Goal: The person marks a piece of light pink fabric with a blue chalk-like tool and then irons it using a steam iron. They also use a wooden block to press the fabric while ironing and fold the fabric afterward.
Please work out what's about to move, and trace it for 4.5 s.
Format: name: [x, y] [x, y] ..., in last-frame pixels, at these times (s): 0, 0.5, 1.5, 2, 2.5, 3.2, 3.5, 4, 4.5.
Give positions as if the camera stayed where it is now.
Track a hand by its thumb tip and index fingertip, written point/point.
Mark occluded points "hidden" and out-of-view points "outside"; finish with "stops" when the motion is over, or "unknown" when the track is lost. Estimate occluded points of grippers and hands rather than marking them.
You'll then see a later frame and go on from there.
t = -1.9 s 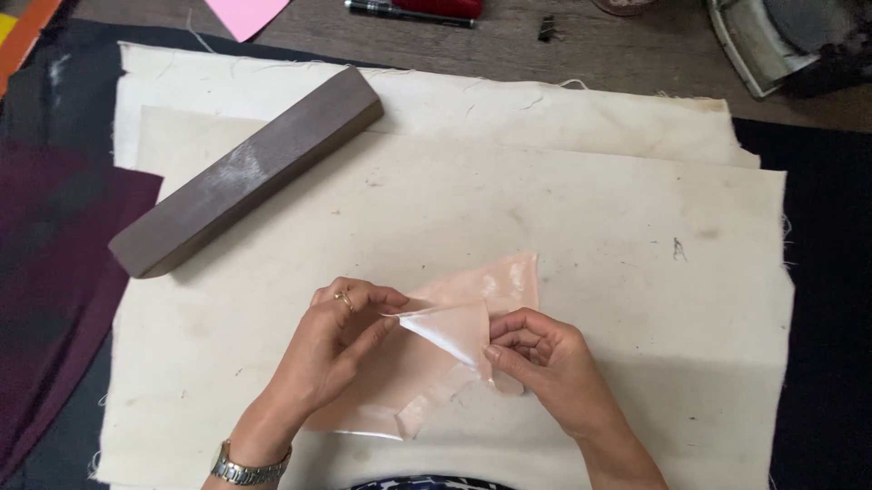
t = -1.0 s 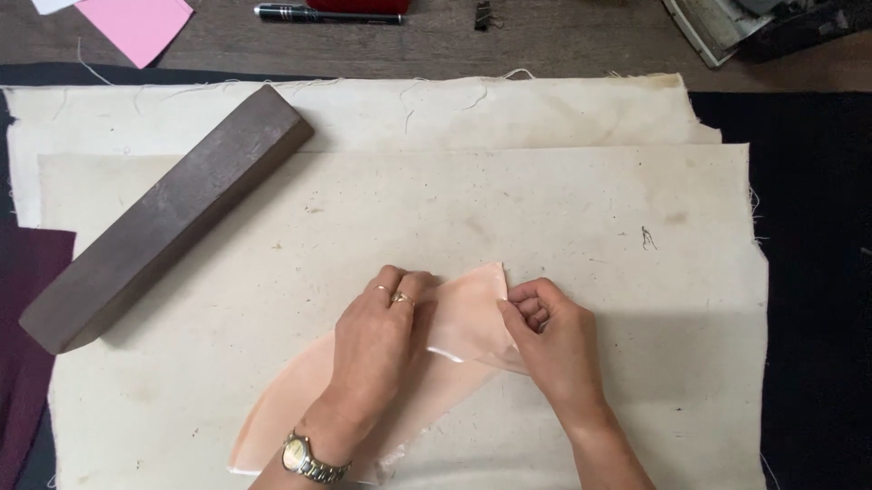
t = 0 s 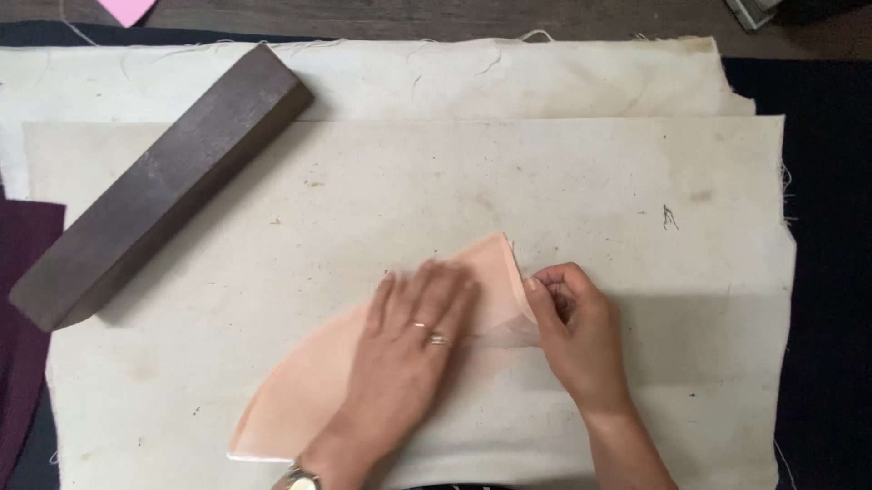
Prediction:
light pink fabric piece: [381, 357] [399, 354] [394, 361] [417, 363] [410, 362] [407, 362] [408, 364] [414, 363] [419, 360]
left hand: [442, 330]/[472, 281] [480, 375]/[490, 305] [247, 401]/[253, 396] [429, 297]/[433, 279] [480, 262]/[471, 253] [430, 288]/[422, 278] [425, 290]/[418, 286] [426, 281]/[419, 289] [429, 285]/[425, 284]
right hand: [531, 283]/[532, 302] [523, 334]/[528, 336] [514, 355]/[508, 347] [522, 345]/[518, 338] [521, 344]/[516, 339] [516, 344]/[521, 333] [527, 325]/[536, 316] [525, 335]/[525, 326] [522, 336]/[526, 336]

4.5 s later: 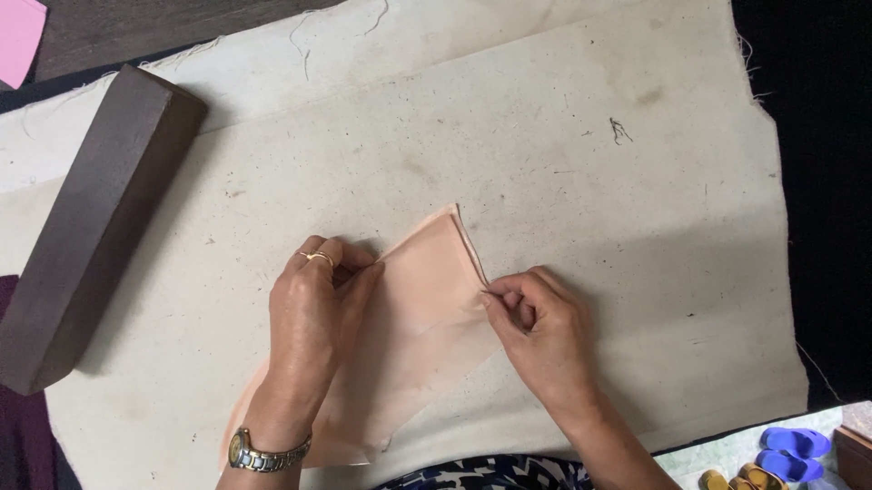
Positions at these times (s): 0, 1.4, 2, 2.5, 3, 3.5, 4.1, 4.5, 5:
light pink fabric piece: [379, 348] [377, 351] [354, 361] stops
left hand: [374, 271]/[369, 271] [377, 265]/[369, 267] [420, 305]/[434, 263] [441, 313]/[455, 267] [432, 298]/[433, 248] [450, 313]/[441, 262] [460, 311]/[443, 257] stops

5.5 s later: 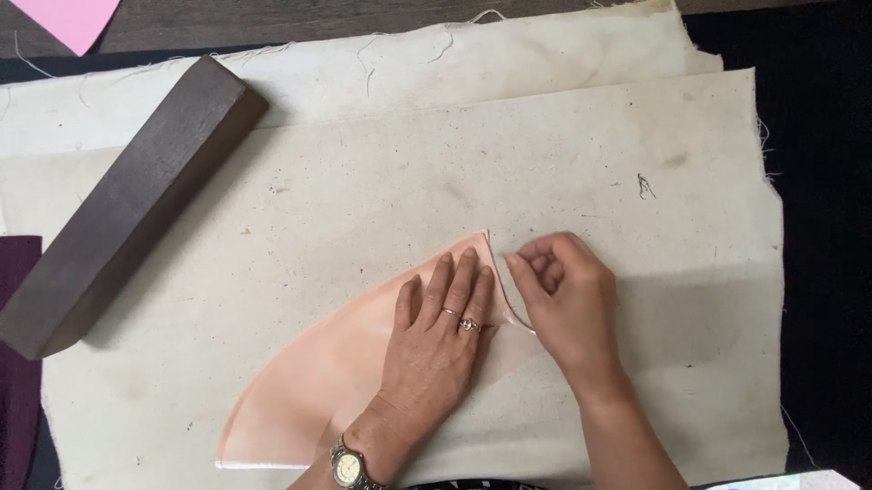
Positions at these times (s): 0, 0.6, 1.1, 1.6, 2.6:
left hand: [491, 322]/[485, 268] [489, 319]/[485, 265] [463, 324]/[472, 270] [358, 303]/[353, 295] [458, 301]/[472, 258]
right hand: [509, 257]/[521, 265] [508, 234]/[507, 239] [489, 241]/[509, 251] stops

